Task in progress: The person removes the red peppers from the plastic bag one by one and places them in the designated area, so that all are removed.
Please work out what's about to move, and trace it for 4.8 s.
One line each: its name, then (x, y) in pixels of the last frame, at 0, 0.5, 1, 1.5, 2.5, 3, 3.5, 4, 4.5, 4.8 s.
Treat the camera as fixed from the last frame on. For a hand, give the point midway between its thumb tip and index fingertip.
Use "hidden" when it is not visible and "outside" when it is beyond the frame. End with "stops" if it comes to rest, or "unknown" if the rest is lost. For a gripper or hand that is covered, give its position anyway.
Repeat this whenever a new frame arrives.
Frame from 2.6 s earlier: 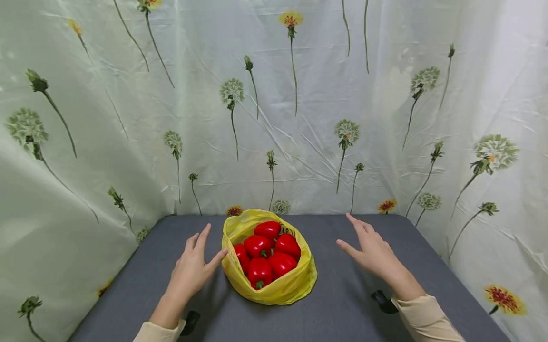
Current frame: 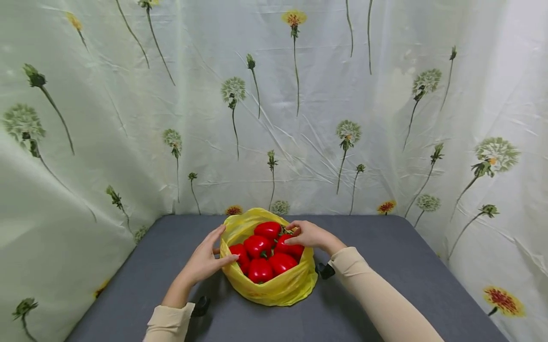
red bell pepper: (289, 246) (289, 247) (289, 248) (288, 247) (289, 241) (291, 237) (295, 230) (303, 225) (312, 225) (317, 226)
right hand: (283, 238) (284, 240) (282, 246) (282, 247) (283, 237) (286, 231) (293, 223) (301, 218) (312, 218) (318, 219)

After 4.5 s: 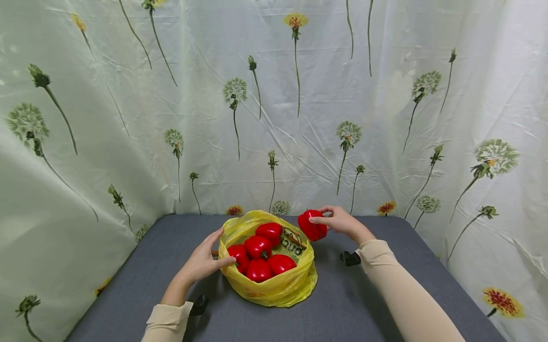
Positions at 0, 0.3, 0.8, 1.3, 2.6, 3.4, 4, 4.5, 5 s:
red bell pepper: (313, 225) (318, 226) (325, 230) (332, 235) (339, 243) stops
right hand: (312, 218) (318, 219) (327, 223) (334, 229) (339, 238) (340, 235) (334, 224) (317, 218) (299, 230)

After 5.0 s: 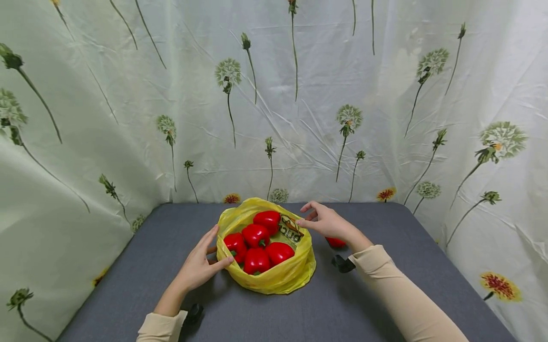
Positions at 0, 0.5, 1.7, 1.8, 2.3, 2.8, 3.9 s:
right hand: (297, 220) (281, 239) (277, 250) (277, 251) (276, 250) (276, 250) (276, 245)

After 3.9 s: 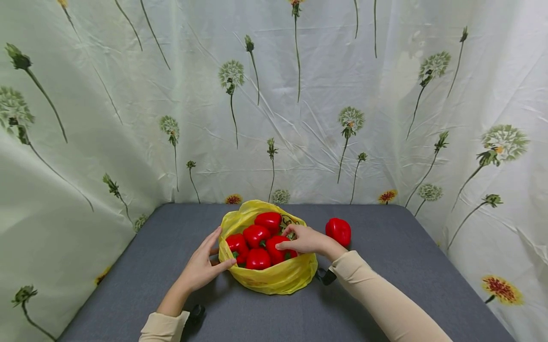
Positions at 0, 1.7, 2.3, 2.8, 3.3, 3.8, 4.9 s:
red bell pepper: (281, 249) (295, 228) (317, 218) (331, 211) (342, 211) (350, 213) (364, 217)
right hand: (278, 245) (296, 221) (319, 211) (335, 205) (347, 205) (356, 207) (371, 212)

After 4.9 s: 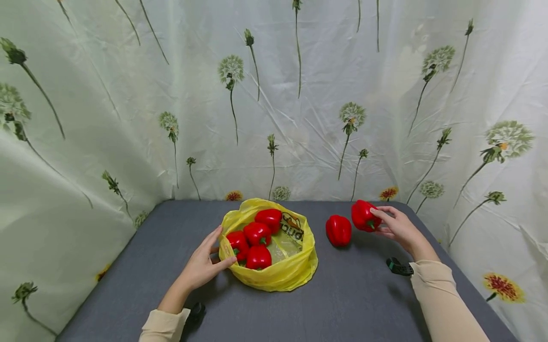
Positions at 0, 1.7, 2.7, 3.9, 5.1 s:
red bell pepper: (366, 216) (365, 230) (363, 232) stops
right hand: (373, 210) (371, 224) (367, 226) (367, 228) (371, 222)

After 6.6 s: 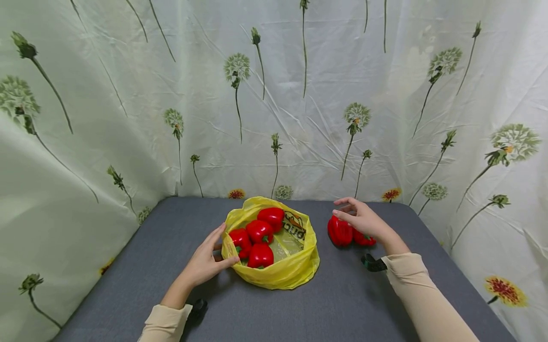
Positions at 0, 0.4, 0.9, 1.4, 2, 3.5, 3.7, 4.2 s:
right hand: (332, 210) (314, 214) (299, 221) (283, 230) (270, 243) (257, 254) stops

